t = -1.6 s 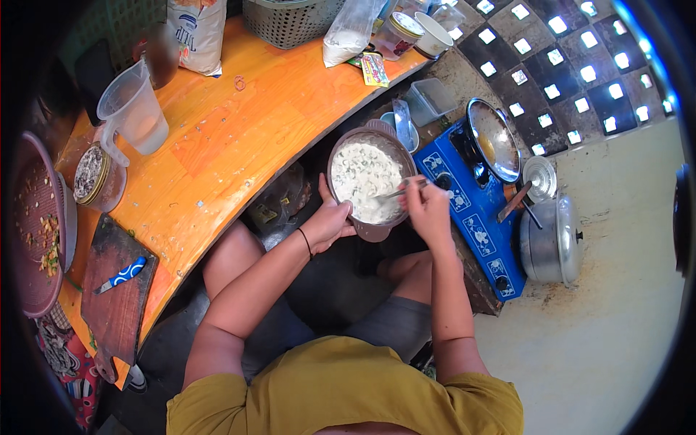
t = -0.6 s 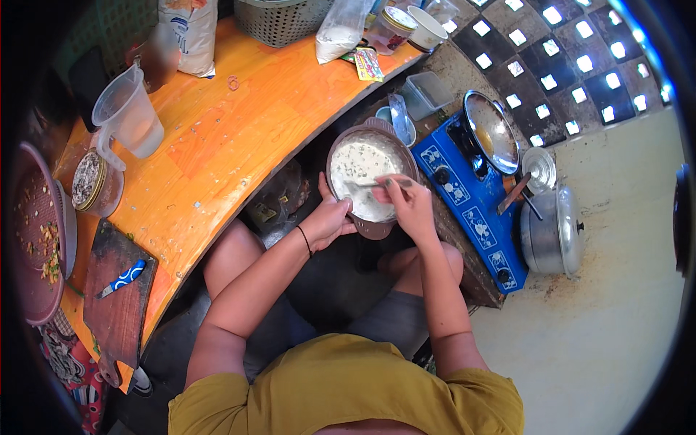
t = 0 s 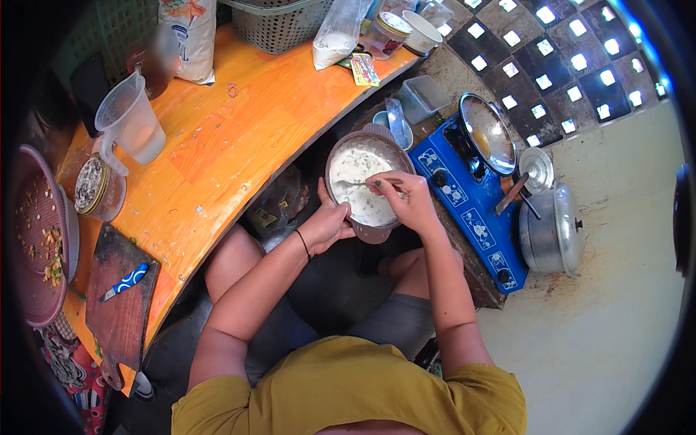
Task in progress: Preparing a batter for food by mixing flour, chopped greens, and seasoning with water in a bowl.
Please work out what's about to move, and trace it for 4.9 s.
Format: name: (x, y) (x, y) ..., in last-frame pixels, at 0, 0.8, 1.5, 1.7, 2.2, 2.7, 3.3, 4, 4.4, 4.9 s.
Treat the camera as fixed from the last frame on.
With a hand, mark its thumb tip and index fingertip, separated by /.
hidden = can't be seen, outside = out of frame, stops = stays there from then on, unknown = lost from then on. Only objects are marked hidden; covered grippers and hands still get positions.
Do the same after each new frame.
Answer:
brown mixing bowl of batter: (370, 182) (371, 181) (373, 163) (356, 142) (299, 96) (292, 93) (302, 94) stops
metal fork: (364, 184) (411, 159) (421, 160) (404, 133) (343, 91) stops
left hand: (350, 209)/(350, 192) (348, 205)/(349, 189) (353, 204)/(360, 183) (343, 192)/(343, 162) (304, 136)/(254, 133) (332, 217)/(318, 182) (325, 215)/(327, 201) (307, 217)/(310, 200) (311, 216)/(312, 201) (320, 218)/(313, 202)
right hand: (382, 179)/(374, 176) (422, 150)/(415, 153) (440, 152)/(436, 149) (430, 121)/(422, 122) (367, 86)/(373, 81) (316, 114)/(315, 120) (366, 125)/(345, 123) (558, 347)/(507, 420) (556, 350)/(510, 407) (400, 157)/(411, 140)

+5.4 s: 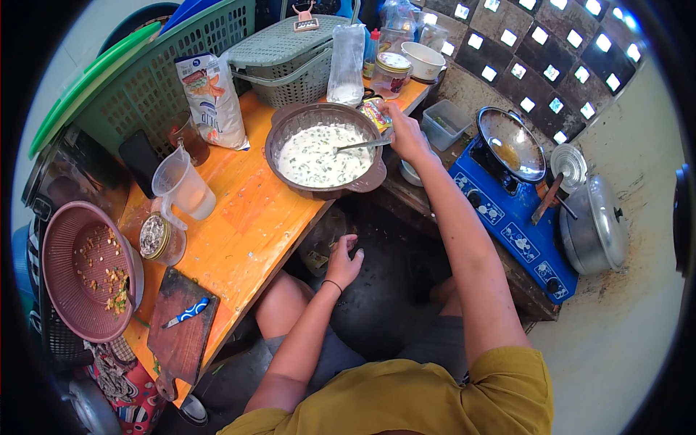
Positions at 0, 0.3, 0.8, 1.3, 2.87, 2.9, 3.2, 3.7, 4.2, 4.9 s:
metal fork: (362, 145) (362, 145) (362, 145) (362, 145) (362, 145) (362, 145) (362, 145) (362, 145) (362, 145) (346, 147)
yellow seasoning sachet: (376, 113) (395, 105) (355, 115) (331, 118) (335, 110) (336, 114) (345, 111) (349, 100) (381, 76) hidden
right hand: (394, 132)/(386, 109) (402, 112)/(406, 100) (369, 97)/(360, 88) (339, 94)/(329, 91) (344, 89)/(332, 85) (343, 87)/(330, 82) (350, 87)/(340, 82) (365, 105)/(358, 86) (395, 85)/(396, 80) (362, 138)/(375, 133)

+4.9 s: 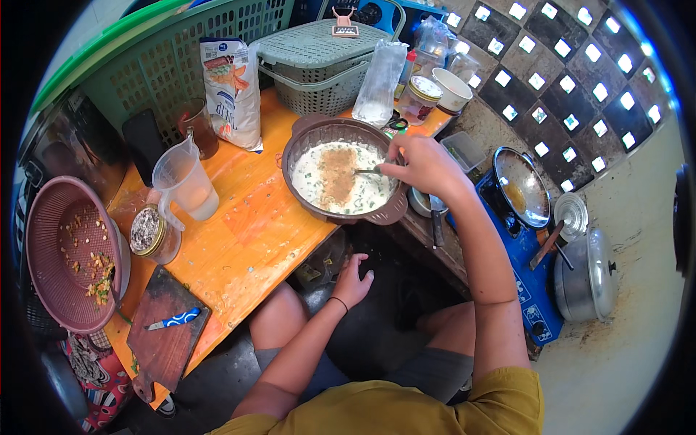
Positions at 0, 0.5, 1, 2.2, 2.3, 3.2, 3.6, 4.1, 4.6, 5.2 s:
metal fork: (370, 172) (359, 150) (367, 190) (354, 179) (346, 158) (358, 177) (370, 162) (372, 177) (379, 148) (363, 171)
right hand: (387, 164)/(400, 162) (383, 149)/(372, 146) (404, 176)/(393, 177) (375, 174)/(364, 173) (365, 162)/(356, 158) (386, 166)/(376, 166) (394, 159)/(383, 160) (392, 166)/(378, 170) (400, 145)/(383, 144) (397, 160)/(384, 160)

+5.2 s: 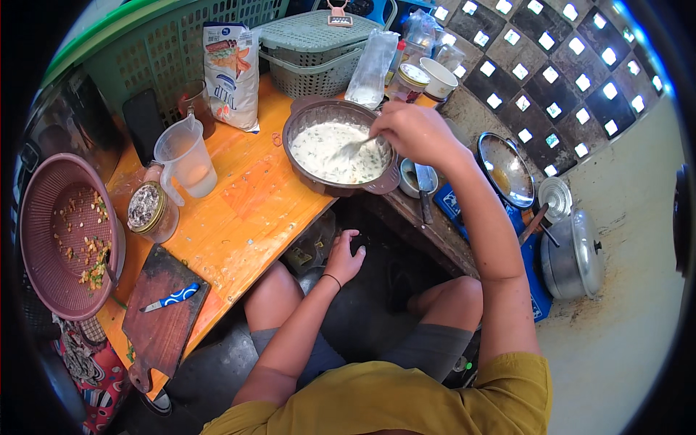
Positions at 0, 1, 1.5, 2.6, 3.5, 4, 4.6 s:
metal fork: (357, 146) (364, 123) (390, 152) (456, 221) (385, 124) (361, 131) (360, 154)
left hand: (362, 249)/(355, 233) (361, 249)/(355, 233) (367, 253)/(362, 237) (414, 274)/(429, 247) (498, 386)/(533, 342) (368, 287)/(375, 271) (355, 264)/(351, 252)
right hand: (387, 137)/(375, 137) (404, 128)/(390, 121) (429, 151)/(421, 145) (506, 217)/(497, 209) (409, 121)/(406, 115) (386, 125)/(381, 124) (387, 135)/(382, 137)

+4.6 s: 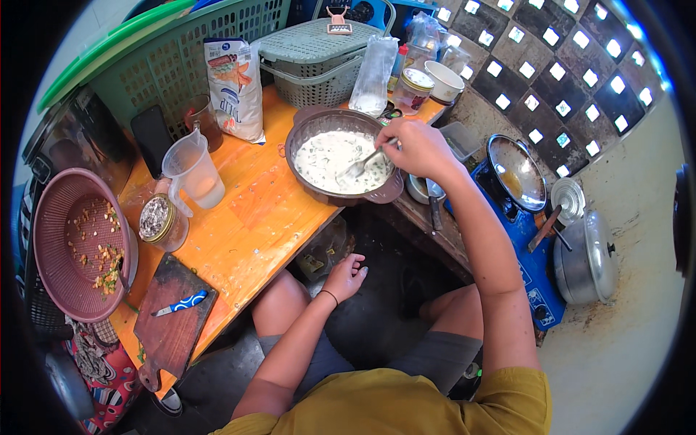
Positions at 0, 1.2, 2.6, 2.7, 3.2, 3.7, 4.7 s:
metal fork: (364, 162) (384, 142) (344, 137) (350, 124) (344, 148) (358, 157) (377, 170)
left hand: (365, 270)/(361, 258) (368, 270)/(364, 258) (374, 255)/(338, 208) (375, 254)/(340, 206) (371, 253)/(331, 207) (370, 256)/(341, 210) (365, 252)/(343, 212)
right hand: (391, 142)/(386, 144) (399, 141)/(394, 139) (370, 126)/(366, 124) (373, 115)/(370, 114) (366, 141)/(360, 139) (391, 151)/(384, 148) (407, 101)/(403, 87)

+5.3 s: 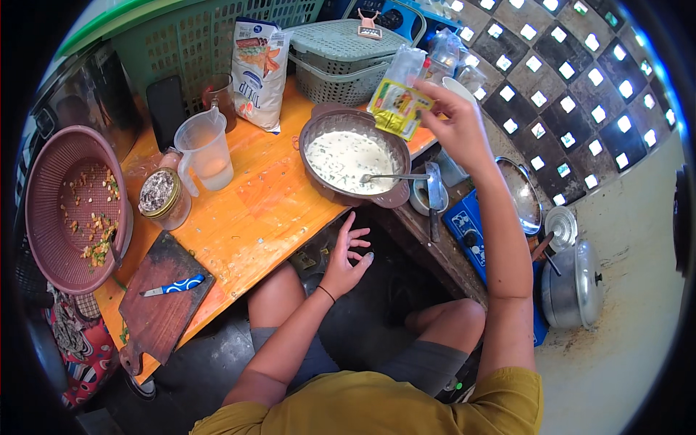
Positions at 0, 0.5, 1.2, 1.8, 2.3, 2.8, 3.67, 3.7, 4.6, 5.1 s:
metal fork: (395, 176) (395, 176) (395, 176) (395, 176) (395, 176) (383, 162) (364, 166) (366, 172) (375, 168) (373, 160)
yellow seasoning sachet: (399, 108) (375, 121) (385, 124) (438, 115) hidden hidden hidden hidden hidden hidden
clear plastic measuring jug: (204, 150) (204, 150) (204, 150) (204, 150) (204, 150) (204, 150) (204, 150) (204, 150) (238, 153) (273, 164)
left hand: (371, 258)/(352, 214) (368, 258)/(348, 215) (368, 258)/(349, 215) (366, 260)/(349, 216) (367, 259)/(348, 216) (370, 259)/(351, 216) (255, 237)/(228, 205) (231, 224)/(197, 192) (202, 148)/(210, 160) (269, 130)/(252, 141)
right hand: (426, 113)/(415, 78) (401, 114)/(374, 86) (409, 123)/(382, 100) (440, 122)/(441, 117) (416, 114)/(420, 112) (392, 166)/(388, 162) (386, 158)/(379, 158) (386, 162)/(379, 162) (389, 152)/(377, 151) (382, 151)/(373, 151)

